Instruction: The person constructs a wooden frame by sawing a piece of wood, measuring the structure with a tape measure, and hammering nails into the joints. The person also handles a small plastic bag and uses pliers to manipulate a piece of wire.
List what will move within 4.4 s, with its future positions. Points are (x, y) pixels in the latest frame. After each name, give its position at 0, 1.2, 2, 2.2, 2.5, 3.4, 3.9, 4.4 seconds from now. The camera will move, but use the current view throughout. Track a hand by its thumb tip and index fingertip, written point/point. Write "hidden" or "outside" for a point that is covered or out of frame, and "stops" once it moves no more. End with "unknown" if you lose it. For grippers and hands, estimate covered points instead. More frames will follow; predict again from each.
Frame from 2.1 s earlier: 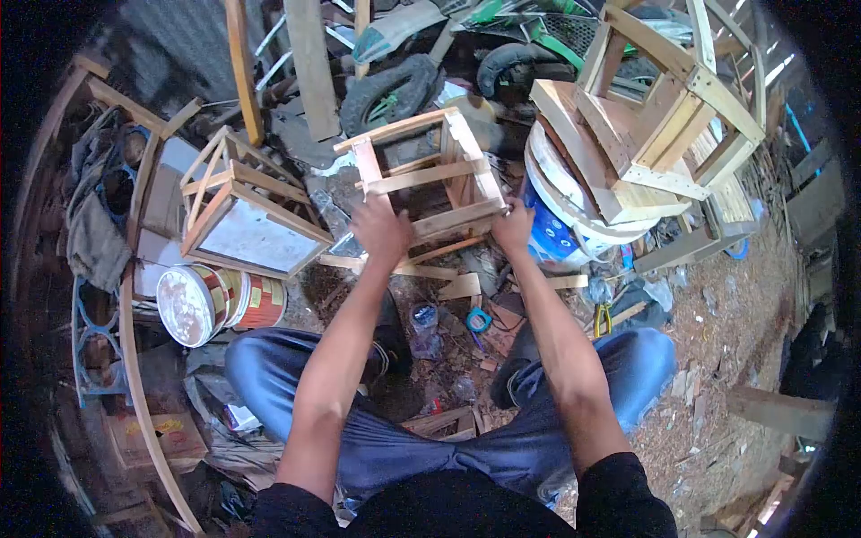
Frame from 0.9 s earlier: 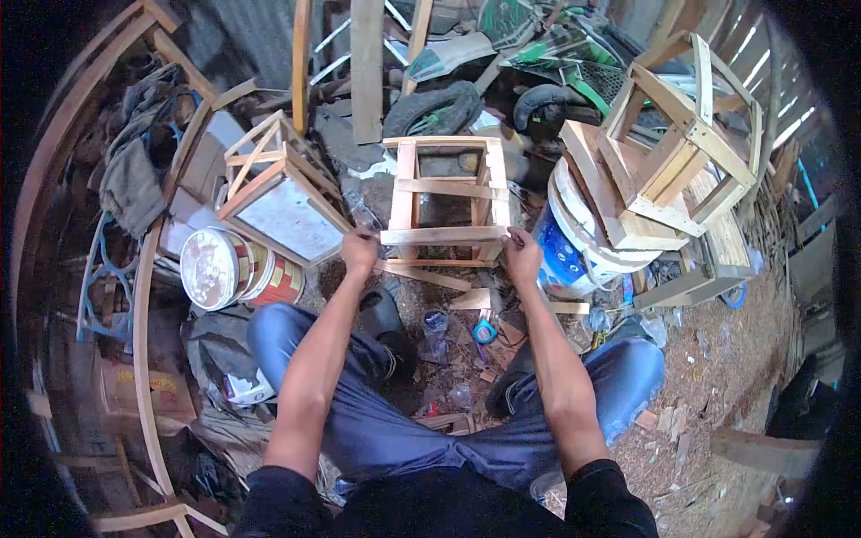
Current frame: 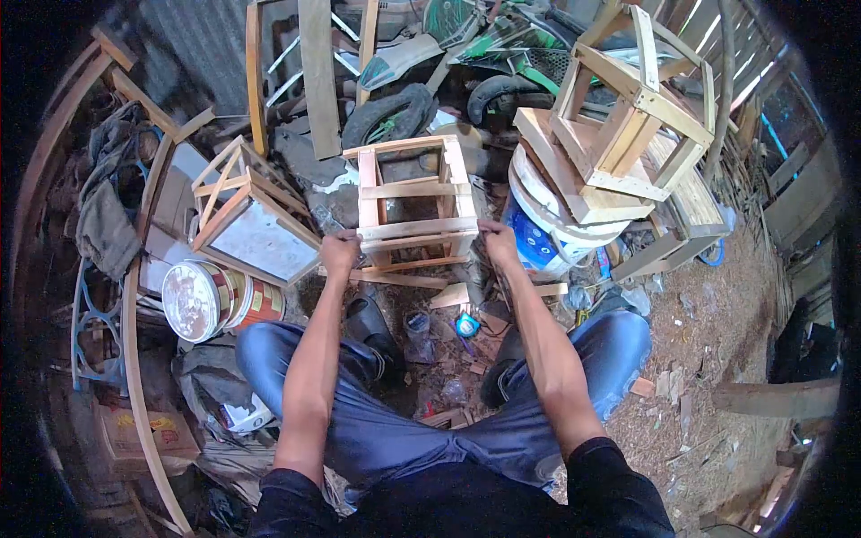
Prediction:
left hand: (357, 237)/(353, 233) (572, 304)/(575, 300) (578, 298)/(580, 296) (581, 297)/(584, 296) (581, 295)/(580, 294) (587, 297)/(590, 293) (575, 307)/(580, 304) (544, 319)/(549, 313)
right hand: (489, 235)/(477, 223) (622, 324)/(623, 322) (588, 327)/(602, 317) (585, 326)/(601, 315) (592, 311)/(594, 301) (599, 301)/(599, 298) (577, 319)/(576, 313) (550, 338)/(552, 331)

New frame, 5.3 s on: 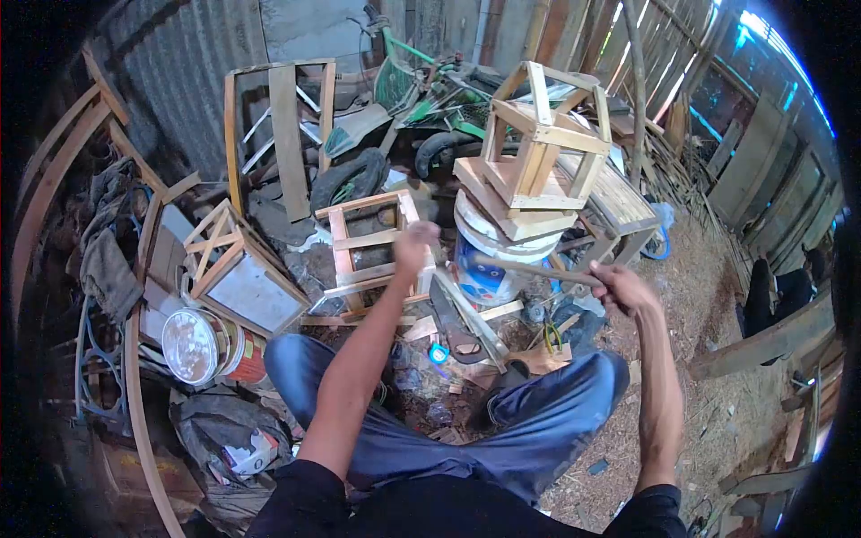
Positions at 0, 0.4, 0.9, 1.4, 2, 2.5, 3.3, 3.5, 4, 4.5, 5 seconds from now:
hammer with wooden handle: (541, 272) (438, 257) (445, 252) (453, 271) (461, 276) (453, 276) (456, 275) (453, 268) (431, 219) (429, 218) (426, 225)
left hand: (431, 232)/(431, 230) (413, 245)/(411, 243) (414, 245)/(410, 243) (420, 257)/(417, 253) (424, 257)/(423, 254) (422, 249)/(422, 248) (430, 255)/(429, 253) (427, 249)/(425, 248) (418, 245)/(415, 245) (417, 245)/(417, 243) (426, 251)/(424, 246)
right hand: (591, 267)/(582, 283) (445, 300)/(451, 316) (445, 271)/(451, 266) (455, 288)/(459, 286) (460, 291)/(465, 291) (453, 294)/(459, 289) (456, 295)/(462, 291) (450, 285)/(457, 281) (426, 240)/(434, 235) (424, 241)/(434, 238) (434, 246)/(440, 243)

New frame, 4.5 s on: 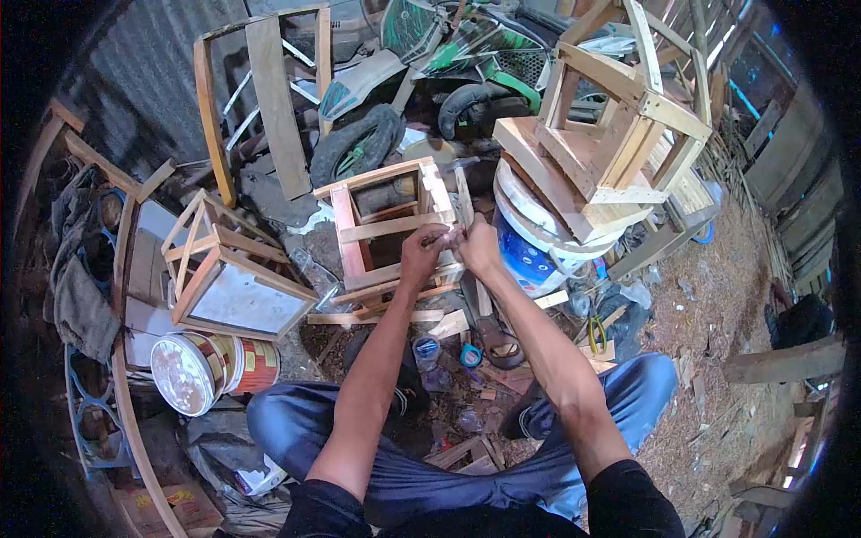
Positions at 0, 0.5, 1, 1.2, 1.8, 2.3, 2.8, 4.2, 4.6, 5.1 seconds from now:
hammer with wooden handle: (465, 202) (460, 212) (495, 255) (490, 260) (498, 250) (498, 260) (491, 279) (497, 265) (503, 245) (491, 248)
small metal nails: (441, 238) (446, 244) (451, 237) (453, 237) (451, 241) (452, 244) (454, 256) (455, 256) (449, 251) (463, 270)
left hand: (449, 237)/(448, 233) (459, 244)/(456, 237) (465, 239)/(459, 236) (465, 239)/(460, 236) (458, 239)/(454, 233) (463, 245)/(459, 240) (465, 255)/(462, 252) (464, 254)/(461, 251) (459, 253)/(457, 247) (481, 276)/(476, 270)
right hand: (458, 232)/(471, 226) (471, 239)/(479, 233) (499, 276)/(506, 271) (497, 278)/(505, 271) (498, 264)/(505, 264) (502, 279)/(507, 277) (500, 298)/(508, 297) (503, 287)/(508, 287) (499, 266)/(505, 260) (488, 272)/(480, 280)

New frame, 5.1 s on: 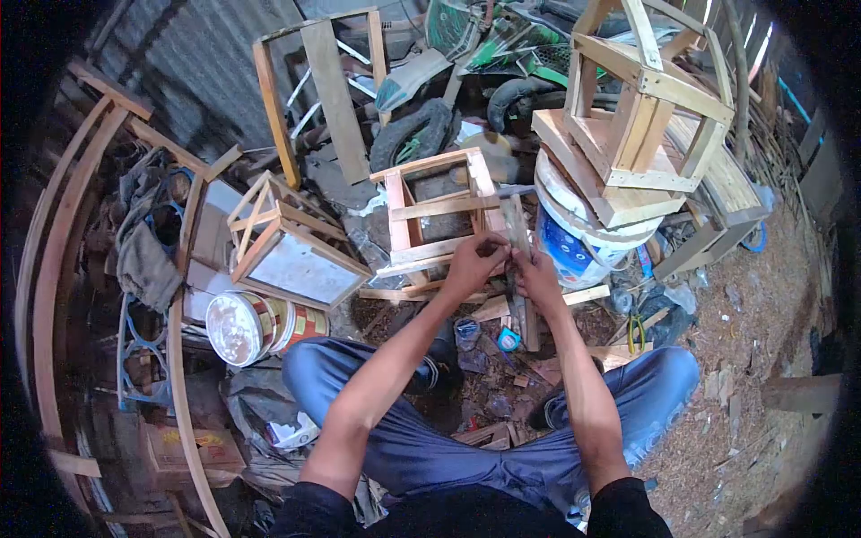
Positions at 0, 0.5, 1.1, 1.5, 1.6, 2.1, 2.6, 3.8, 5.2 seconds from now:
hammer with wooden handle: (519, 229) (526, 246) (526, 258) (528, 257) (525, 256) (531, 256) (530, 257) (527, 257) (521, 249)
small metal nails: (492, 247) (483, 230) (488, 234) (487, 232) (487, 233) (499, 233) (495, 235) stops
left hand: (509, 254)/(506, 248) (502, 229)/(501, 227) (502, 230)/(501, 229) (505, 230)/(503, 228) (505, 231)/(504, 228) (512, 233)/(511, 229) (508, 234)/(507, 230) (495, 230)/(497, 226) (499, 238)/(497, 233)
right hand: (515, 251)/(508, 259) (522, 259)/(523, 259) (529, 268)/(527, 270) (524, 268)/(530, 265) (523, 268)/(529, 264) (527, 269)/(527, 268) (529, 271)/(530, 270) (528, 276)/(537, 264) (529, 276)/(536, 272)

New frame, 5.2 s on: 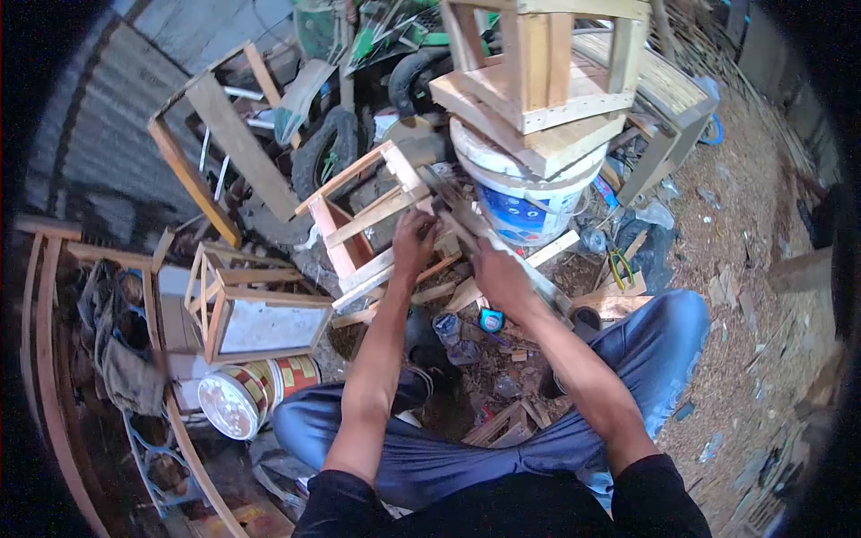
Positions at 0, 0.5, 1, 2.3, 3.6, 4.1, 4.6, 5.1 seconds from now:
hammer with wooden handle: (461, 233) (454, 230) (456, 232) (454, 226) (469, 216) (455, 224) (459, 239) (459, 232)
left hand: (437, 228)/(433, 223) (434, 227)/(431, 222) (435, 227)/(431, 223) (435, 226)/(431, 224) (424, 236)/(405, 217) (433, 249)/(409, 234) stops

